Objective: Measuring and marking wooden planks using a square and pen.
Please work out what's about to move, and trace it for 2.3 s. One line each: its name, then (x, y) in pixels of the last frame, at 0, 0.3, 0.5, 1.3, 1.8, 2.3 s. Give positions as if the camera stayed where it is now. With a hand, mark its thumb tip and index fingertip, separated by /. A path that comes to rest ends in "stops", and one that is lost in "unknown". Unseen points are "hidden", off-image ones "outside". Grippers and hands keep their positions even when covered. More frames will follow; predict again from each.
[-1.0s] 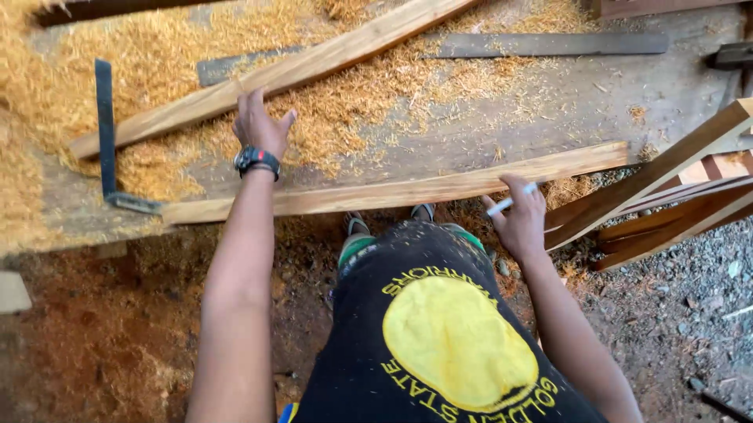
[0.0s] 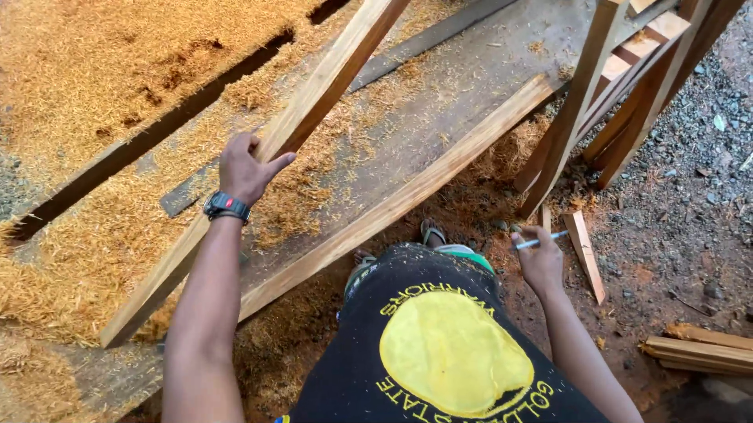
long wooden plank: (268, 147) (299, 199) (347, 214) (381, 211) (379, 205) (377, 198)
white pen: (540, 241) (535, 220) (500, 190) (462, 134) (463, 130) (466, 123)
left hand: (293, 159)/(259, 147) (318, 209)/(286, 198) (359, 230)/(335, 213) (334, 266)/(317, 240) (329, 259)/(314, 242) (331, 249)/(314, 246)
right hand: (511, 235)/(518, 232) (509, 212)/(519, 205) (475, 191)/(485, 171) (471, 146)/(452, 136) (475, 141)/(460, 134) (473, 134)/(458, 122)

